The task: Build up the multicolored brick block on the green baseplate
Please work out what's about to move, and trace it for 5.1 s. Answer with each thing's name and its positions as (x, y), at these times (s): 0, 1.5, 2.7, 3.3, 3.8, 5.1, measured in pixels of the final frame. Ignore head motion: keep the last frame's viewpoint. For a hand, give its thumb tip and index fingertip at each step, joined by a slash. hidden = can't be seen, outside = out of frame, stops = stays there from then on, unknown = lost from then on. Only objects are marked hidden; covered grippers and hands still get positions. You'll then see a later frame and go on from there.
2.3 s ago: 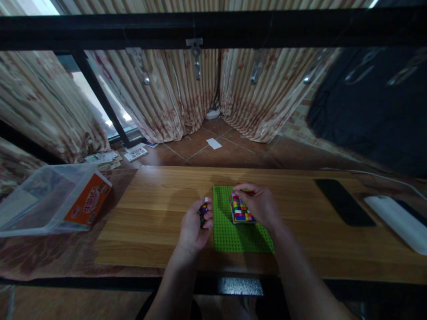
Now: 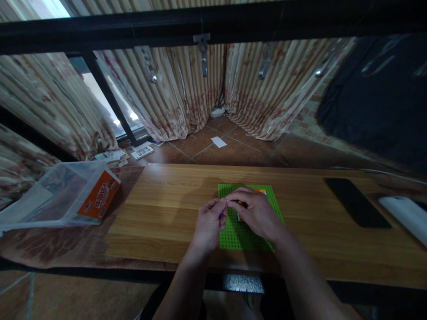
small white brick: (226, 202) (242, 190) stops
small yellow brick: hidden (221, 200) (223, 200) (224, 200) (224, 201) (245, 190)
left hand: (229, 199)/(224, 208) (221, 199)/(224, 203) (224, 199)/(229, 203) (226, 199)/(226, 207) (226, 198)/(227, 209) (216, 203)/(223, 203)
right hand: (227, 202)/(224, 207) (242, 189)/(241, 188) (248, 185)/(243, 183) (228, 202)/(225, 198) (226, 202)/(220, 201) (245, 189)/(244, 189)

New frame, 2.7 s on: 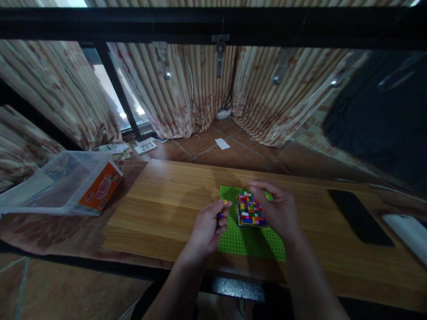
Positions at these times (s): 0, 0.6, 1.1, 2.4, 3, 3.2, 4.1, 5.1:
small yellow brick: (225, 202) (227, 202) (226, 203) (248, 194) (247, 195) hidden hidden hidden
small dark blue brick: hidden hidden hidden hidden hidden hidden (228, 209) (261, 190)
left hand: (227, 201)/(231, 205) (229, 201)/(228, 210) (229, 200)/(228, 211) (218, 205)/(225, 205) (222, 205)/(227, 203) (222, 204)/(226, 199) (227, 205)/(235, 193) (221, 205)/(226, 206)
right hand: (252, 189)/(246, 187) (230, 205)/(228, 200) (229, 204)/(222, 203) (248, 194)/(246, 193) (247, 194)/(245, 194) (256, 188)/(254, 186) (229, 210)/(227, 210) (263, 188)/(259, 187)

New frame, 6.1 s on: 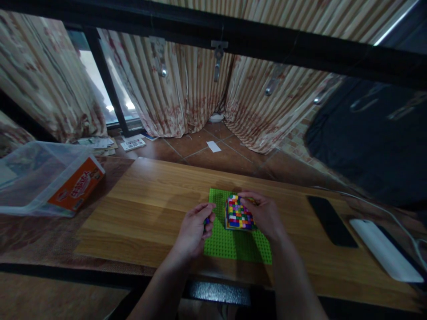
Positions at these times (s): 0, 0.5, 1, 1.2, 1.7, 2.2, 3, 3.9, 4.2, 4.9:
small green brick: hidden hidden hidden (210, 209) (216, 210) (220, 207) (243, 196) (240, 198) (240, 198) hidden
left hand: (216, 208)/(215, 208) (216, 207)/(214, 209) (214, 205)/(216, 208) (209, 208)/(216, 206) (216, 208)/(220, 200) (222, 207)/(224, 204) (210, 216)/(214, 209) (212, 201)/(214, 209) stops
right hand: (241, 199)/(237, 196) (238, 200)/(237, 196) (238, 200)/(236, 197) (245, 195)/(243, 190) (220, 210)/(213, 206) (222, 207)/(215, 206) (245, 196)/(242, 197) (242, 198)/(239, 199) (241, 199)/(239, 197) (213, 213)/(209, 212)

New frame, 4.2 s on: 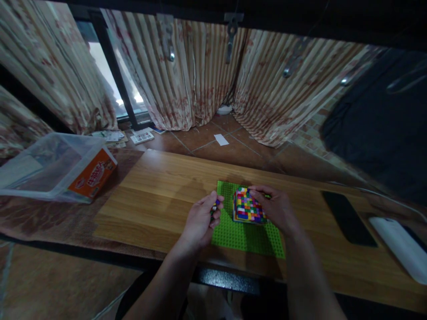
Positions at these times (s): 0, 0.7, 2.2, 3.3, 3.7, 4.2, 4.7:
small purple brick: (218, 202) (218, 198) (254, 190) hidden hidden hidden hidden
small red brick: hidden hidden hidden (218, 199) (226, 200) (226, 199) (239, 193)
left hand: (220, 192)/(222, 200) (220, 193)/(223, 198) (225, 200)/(225, 199) (219, 196)/(224, 196) (225, 194)/(222, 206) (225, 196)/(219, 208) (225, 196)/(223, 206)
right hand: (250, 191)/(248, 189) (221, 204)/(217, 203) (257, 190)/(252, 191) (261, 186)/(258, 185) (224, 204)/(220, 200) (227, 203)/(223, 195) (240, 198)/(238, 193)

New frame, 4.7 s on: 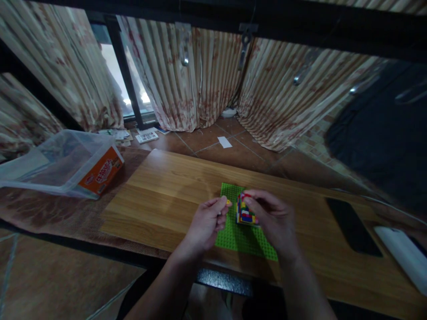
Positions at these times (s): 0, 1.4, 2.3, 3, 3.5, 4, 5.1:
handful of small multicolored bricks: hidden (224, 212) (224, 212) (225, 213) (225, 214) (222, 213) (213, 211)
small red brick: (246, 196) (261, 194) (262, 193) hidden hidden hidden hidden
small yellow-orange brick: (228, 204) (232, 203) (232, 202) (231, 202) (233, 201) (252, 194) (263, 193)
left hand: (232, 198)/(229, 207) (235, 200)/(231, 208) (236, 198)/(231, 206) (234, 197)/(228, 209) (232, 195)/(228, 211) (223, 195)/(230, 205) (217, 198)/(222, 198)
right hand: (246, 200)/(245, 195) (262, 194)/(260, 191) (264, 195)/(262, 190) (235, 206)/(230, 203) (234, 205)/(230, 204) (255, 197)/(250, 196) (266, 194)/(261, 194)

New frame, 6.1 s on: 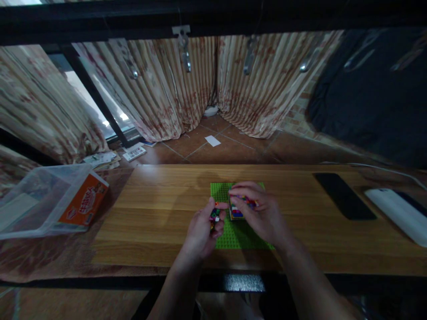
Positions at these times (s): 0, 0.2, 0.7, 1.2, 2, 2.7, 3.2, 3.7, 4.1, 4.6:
small orange brick: (216, 204) (220, 205) (224, 198) (265, 184) (253, 186) stops
right hand: (235, 197)/(229, 195) (224, 202)/(218, 204) (227, 199)/(223, 201) (265, 185)/(260, 183) (257, 187)/(249, 187) (256, 186)/(250, 173) (263, 181)/(260, 171) (236, 199)/(229, 197) (223, 208)/(218, 204) (225, 206)/(223, 208)

